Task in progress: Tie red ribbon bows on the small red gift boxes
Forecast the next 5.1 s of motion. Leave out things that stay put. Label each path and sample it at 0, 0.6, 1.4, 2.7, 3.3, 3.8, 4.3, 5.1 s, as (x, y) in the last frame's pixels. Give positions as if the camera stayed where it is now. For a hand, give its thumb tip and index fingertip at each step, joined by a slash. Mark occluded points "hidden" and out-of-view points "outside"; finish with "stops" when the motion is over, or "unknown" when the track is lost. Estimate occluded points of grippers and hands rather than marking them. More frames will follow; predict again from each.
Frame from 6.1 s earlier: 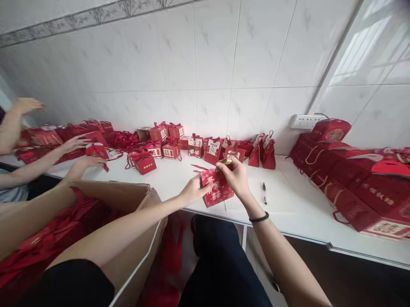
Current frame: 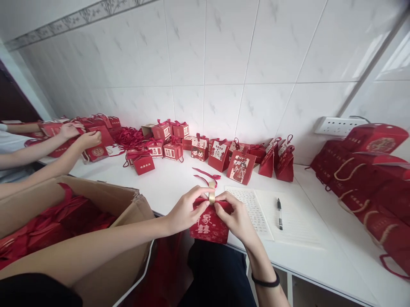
red triangular gift box with gold ring handle: (210, 221) (210, 224) outside (15, 231) (184, 166) (197, 166) stops
small red gift box with ribbon bow: (143, 163) (143, 163) (143, 163) (143, 163) (143, 163) (144, 165) (165, 175) (208, 206)
left hand: (208, 203)/(215, 194) (211, 201)/(208, 198) outside outside (182, 170)/(177, 160) (151, 154)/(145, 146) (164, 178)/(160, 163) (196, 196)/(194, 202)
right hand: (215, 204)/(213, 206) (216, 204)/(214, 206) outside unknown

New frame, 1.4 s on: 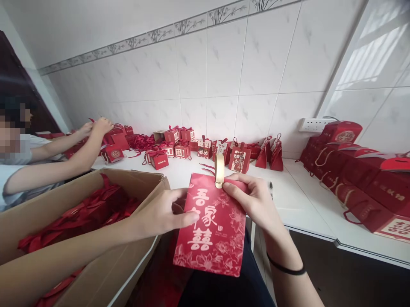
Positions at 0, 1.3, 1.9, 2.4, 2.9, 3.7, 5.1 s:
red triangular gift box with gold ring handle: (211, 223) (104, 185) (195, 158) (204, 159) stops
small red gift box with ribbon bow: (160, 159) (160, 159) (160, 159) (161, 160) (178, 167) (215, 184) (217, 185)
left hand: (197, 218)/(204, 203) (82, 189)/(94, 185) (193, 160)/(189, 153) (166, 151)/(161, 145) (179, 167)/(174, 157) (207, 175)/(205, 180) (207, 176)/(203, 180)

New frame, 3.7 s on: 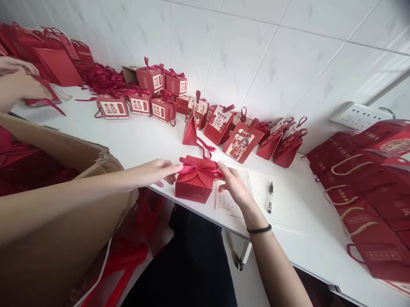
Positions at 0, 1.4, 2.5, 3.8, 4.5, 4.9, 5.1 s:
small red gift box with ribbon bow: (195, 180) (197, 183) (195, 185) (196, 185) (189, 186) (192, 178) (193, 179)
right hand: (215, 161)/(212, 174) (224, 166)/(221, 184) (217, 168)/(220, 183) (214, 170)/(219, 179) (194, 171)/(190, 172) (176, 188)/(177, 181) (165, 194)/(170, 175)

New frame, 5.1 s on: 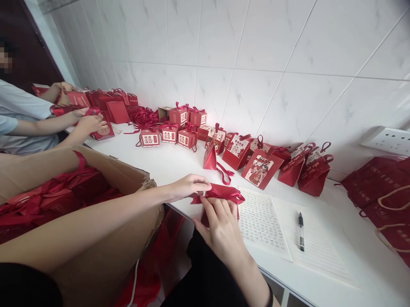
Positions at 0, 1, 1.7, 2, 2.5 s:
small red gift box with ribbon bow: (219, 202) (218, 205) (221, 209) stops
left hand: (215, 188)/(208, 193) (215, 195)/(207, 194) (213, 192)/(206, 188) (215, 190)/(203, 198) (218, 192)/(204, 205)
right hand: (195, 214)/(199, 197) (210, 215)/(205, 215) (229, 234)/(225, 221) (242, 189)/(246, 215) (243, 189)/(245, 214)

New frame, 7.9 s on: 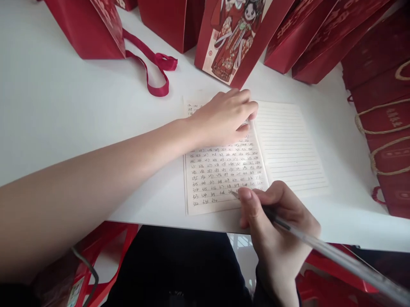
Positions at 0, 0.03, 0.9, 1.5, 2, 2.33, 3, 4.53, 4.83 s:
black and clear pen: (317, 245) (318, 241) (298, 226) (299, 226) (301, 227) (304, 227) (308, 228) (275, 146) (275, 146)
left hand: (246, 125)/(250, 124) (246, 125)/(251, 124) (247, 126)/(250, 122) (248, 126)/(250, 122) (248, 126)/(250, 122) (248, 126)/(250, 122) (248, 124)/(253, 123) (240, 110)/(257, 106) unknown
right hand: (239, 190)/(255, 213) (238, 189)/(255, 217) (241, 185)/(248, 215) (247, 186)/(252, 218) (250, 187)/(256, 219) (251, 189)/(257, 218) (248, 186)/(255, 219) (297, 150)/(291, 126) (280, 104)/(254, 109)

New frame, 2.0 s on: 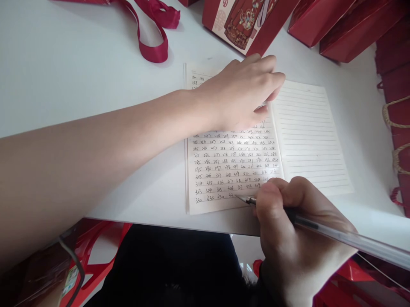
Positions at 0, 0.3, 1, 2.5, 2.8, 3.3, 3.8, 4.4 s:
red triangular gift box with gold ring handle: (83, 2) (83, 2) (83, 2) (83, 2) (83, 2) (234, 46) (232, 91) (227, 101)
black and clear pen: (324, 231) (325, 231) (327, 231) (291, 135) stops
left hand: (265, 109)/(266, 104) (265, 108)/(267, 104) (264, 106)/(270, 106) (262, 83)/(287, 77) unknown
right hand: (267, 183)/(274, 223) (268, 185)/(275, 221) (265, 182)/(272, 222) (347, 136)/(344, 100) unknown

